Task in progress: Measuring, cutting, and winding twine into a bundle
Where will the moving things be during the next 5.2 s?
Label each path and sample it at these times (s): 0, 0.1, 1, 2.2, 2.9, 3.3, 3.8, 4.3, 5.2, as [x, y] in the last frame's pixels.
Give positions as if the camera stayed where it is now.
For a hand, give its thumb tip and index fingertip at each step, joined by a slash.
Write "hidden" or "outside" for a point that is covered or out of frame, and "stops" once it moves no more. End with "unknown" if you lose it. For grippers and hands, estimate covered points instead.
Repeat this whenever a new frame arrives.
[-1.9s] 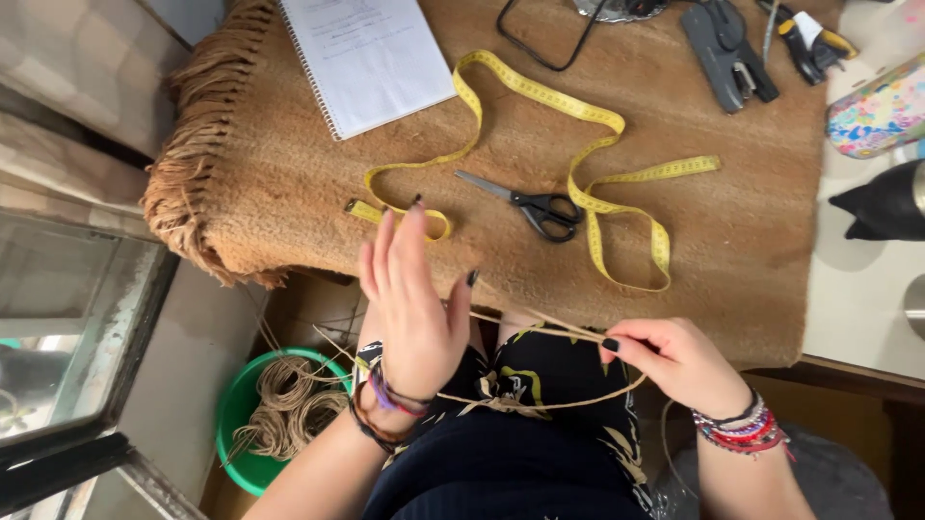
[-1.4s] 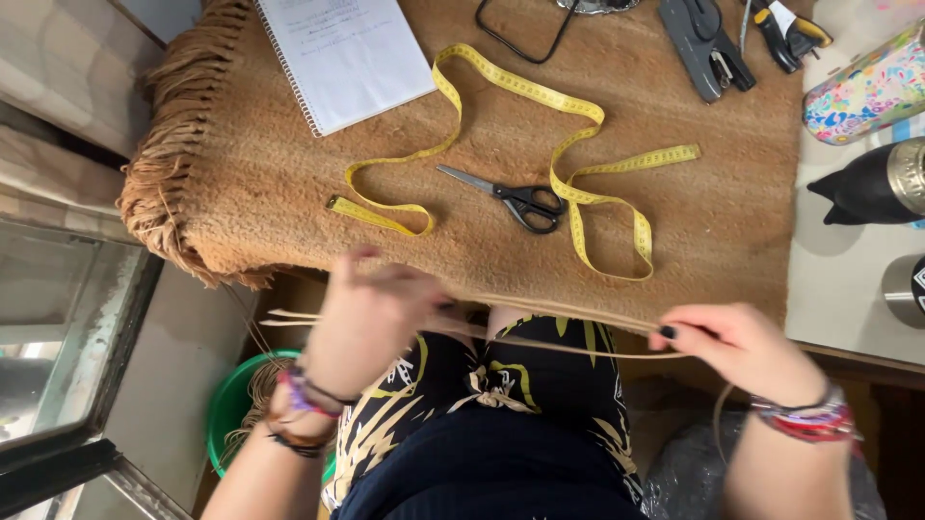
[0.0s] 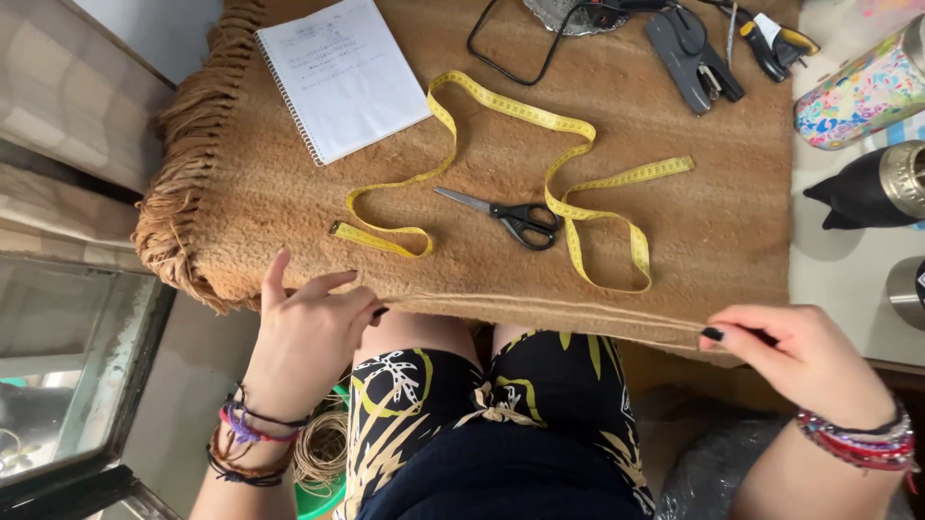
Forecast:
beige twine strands: [538, 306] [545, 326] [558, 334] [554, 328] [543, 310] [543, 324] [545, 320] [525, 249] [555, 330]
left hand: [367, 307]/[364, 316] [411, 341]/[419, 284] [511, 341]/[519, 346] [468, 332]/[507, 328] [400, 323]/[429, 307] [546, 338]/[539, 315] [481, 331]/[463, 245] [353, 271]/[358, 265] [520, 327]/[520, 321]
right hand: [717, 334]/[706, 338] [683, 338]/[671, 332] [602, 340]/[592, 341] [619, 343]/[605, 335] [678, 330]/[658, 329] [556, 324]/[557, 325] [609, 322]/[600, 312] [704, 307]/[692, 312] [592, 329]/[583, 328]

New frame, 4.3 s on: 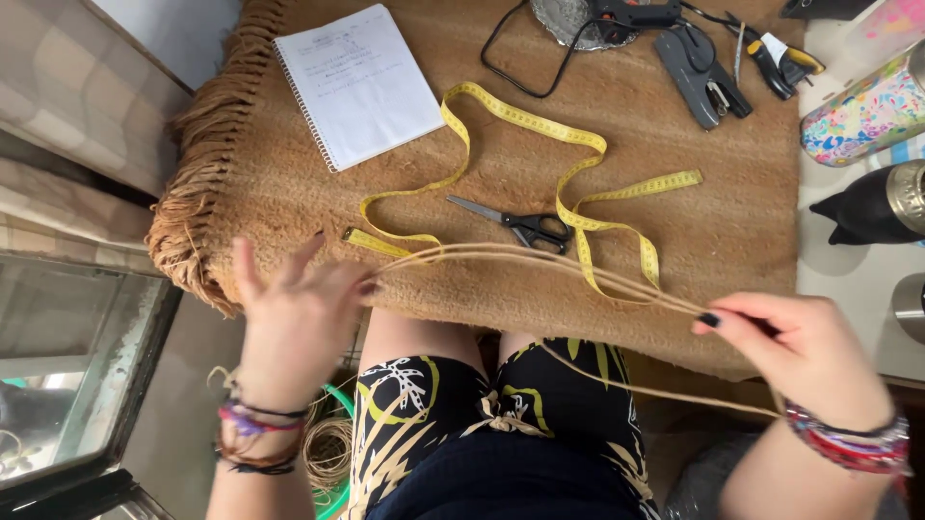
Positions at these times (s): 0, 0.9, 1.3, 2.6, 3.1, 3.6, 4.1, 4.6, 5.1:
beige twine strands: [538, 260] [568, 341] [553, 309] [551, 335] [544, 319] [530, 292] [529, 285] [530, 291] [541, 309]
left hand: [366, 279]/[372, 272] [534, 338]/[533, 332] [425, 344]/[442, 343] [544, 361]/[523, 307] [479, 320]/[499, 270] [413, 299]/[413, 296] [395, 280]/[396, 276] [409, 305]/[434, 297] [471, 317]/[501, 310]
right hand: [715, 320]/[702, 325] [603, 341]/[595, 340] [687, 331]/[673, 325] [581, 340]/[574, 340] [618, 327]/[608, 321] [661, 313]/[648, 312] [669, 310]/[657, 313] [650, 313]/[634, 313] [600, 320]/[584, 313]

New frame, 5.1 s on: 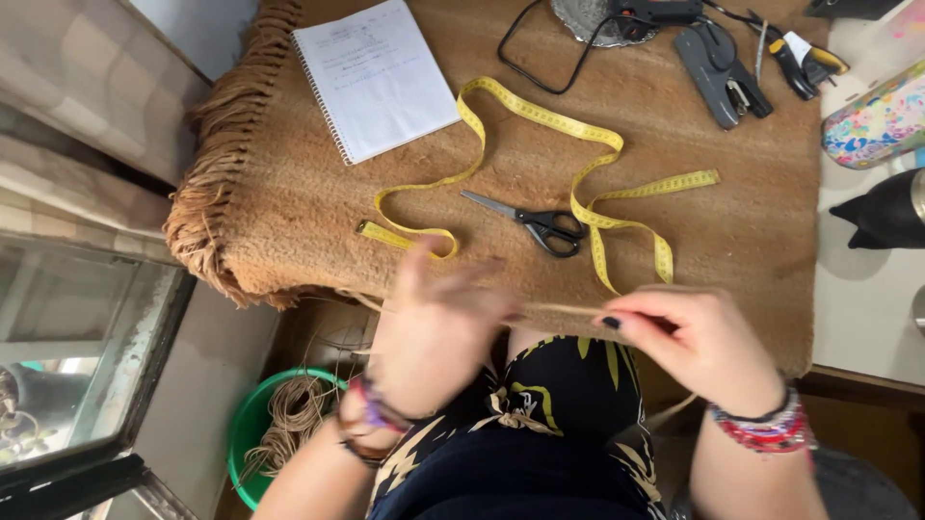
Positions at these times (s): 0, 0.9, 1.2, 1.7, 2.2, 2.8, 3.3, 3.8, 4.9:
black-handled scissors: [526, 218] [526, 218] [526, 218] [529, 227] [551, 337] [542, 348] [557, 246] [544, 243] [544, 243]
beige twine strands: [556, 309] [517, 303] [532, 311] [458, 267] [474, 282] [510, 351] [482, 305] [482, 261] [510, 287]
left hand: [486, 315]/[516, 309] [429, 304]/[425, 311] [539, 329]/[530, 298] [427, 285]/[433, 287] [442, 298]/[446, 302] [494, 361]/[490, 378] [468, 319]/[480, 337] [476, 274]/[495, 290] [482, 258]/[505, 263]
right hand: [616, 322]/[599, 314] [610, 313]/[605, 314] [541, 310]/[536, 315] [564, 261]/[560, 226] [559, 391]/[540, 364] [542, 387]/[534, 371] [575, 283]/[572, 234] [541, 300]/[521, 318] [543, 308]/[533, 337]

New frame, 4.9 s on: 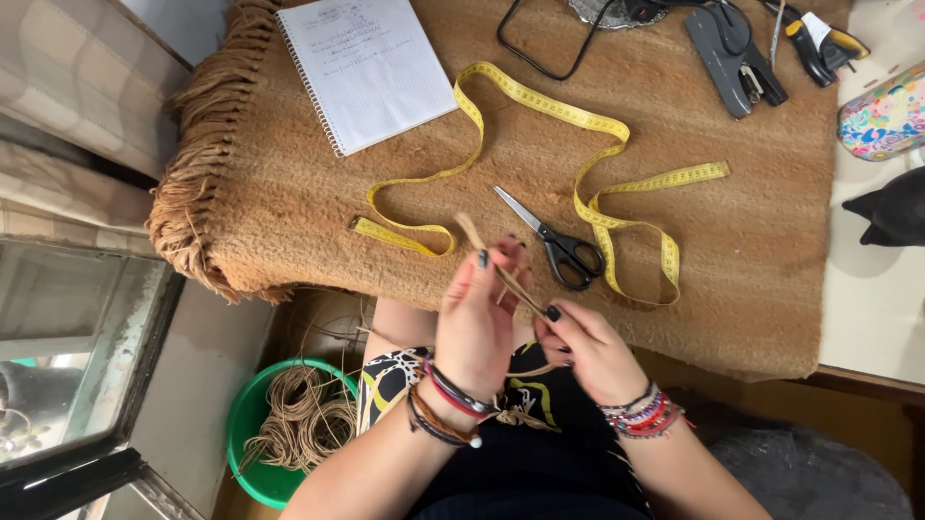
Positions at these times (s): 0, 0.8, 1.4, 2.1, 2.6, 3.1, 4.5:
beige twine strands: [513, 286] [567, 349] [567, 344] [574, 348] [550, 272] [570, 282] [550, 266]
left hand: [484, 256]/[508, 262] [547, 334]/[537, 336] [584, 397]/[558, 277] [578, 391]/[574, 293] [365, 284]/[378, 283] [398, 295]/[424, 277] [365, 255]/[372, 258]
right hand: [547, 307]/[536, 336] [596, 335]/[579, 328] [618, 344]/[612, 347] [600, 354]/[605, 357] [738, 324]/[744, 345] [740, 321]/[719, 306] [753, 318]/[737, 323]

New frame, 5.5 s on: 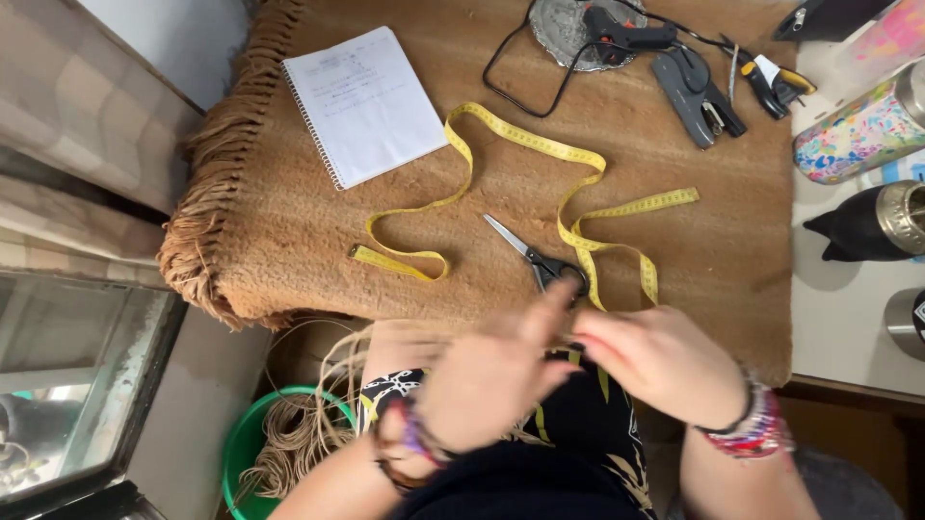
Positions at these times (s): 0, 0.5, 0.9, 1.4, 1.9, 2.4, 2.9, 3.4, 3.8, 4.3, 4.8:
beige twine strands: [567, 341] [546, 339] [569, 299] [571, 331] [564, 352] [548, 344] [544, 311] [537, 294] [559, 331] [538, 336] [525, 293]
left hand: [557, 355]/[555, 287] [479, 358]/[458, 278] [392, 297]/[408, 293] [475, 333]/[484, 334] [582, 368]/[557, 344] [532, 366]/[516, 286] [408, 329]/[418, 294] [363, 286]/[368, 284] [521, 347]/[526, 335] [513, 364]/[503, 268] [387, 302]/[401, 284]
right hand: [594, 346]/[594, 339] [652, 349]/[641, 339] [749, 328]/[743, 334] [664, 341]/[652, 337] [577, 355]/[584, 361] [600, 349]/[593, 341] [692, 336]/[680, 327] [711, 335]/[692, 333] [612, 338]/[598, 334] [594, 340]/[582, 329] [665, 330]/[649, 323]

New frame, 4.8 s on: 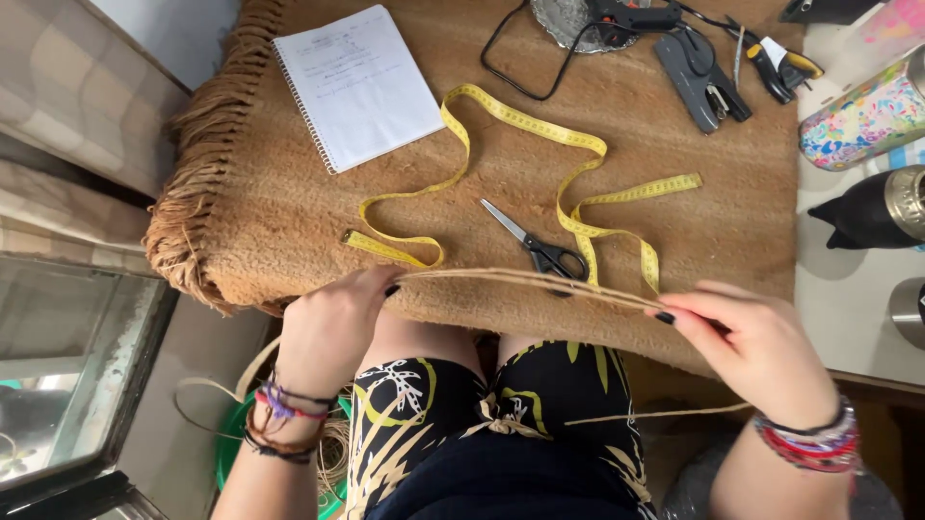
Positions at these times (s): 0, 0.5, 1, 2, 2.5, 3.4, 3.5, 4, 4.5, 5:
black-handled scissors: [533, 246] [533, 246] [533, 246] [533, 246] [569, 232] [521, 333] [521, 331] [537, 234] [528, 231] [528, 231]
beige twine strands: [526, 279] [540, 300] [546, 332] [494, 301] [443, 278] [491, 342] [492, 334] [451, 297] [468, 273] [499, 288]
left hand: [384, 288]/[399, 269] [420, 304]/[442, 302] [549, 339]/[529, 320] [467, 319]/[469, 317] [418, 302]/[426, 305] [465, 357]/[480, 384] [467, 349]/[479, 376] [439, 319]/[448, 341] [455, 292]/[468, 301] [484, 310]/[498, 313]
right hand: [670, 316]/[653, 310] [648, 317]/[634, 313] [558, 334]/[549, 329] [576, 261]/[563, 240] [575, 285]/[587, 245] [531, 374]/[514, 371] [525, 364]/[511, 361] [566, 275]/[561, 236] [552, 276]/[531, 261] [534, 293]/[517, 260]

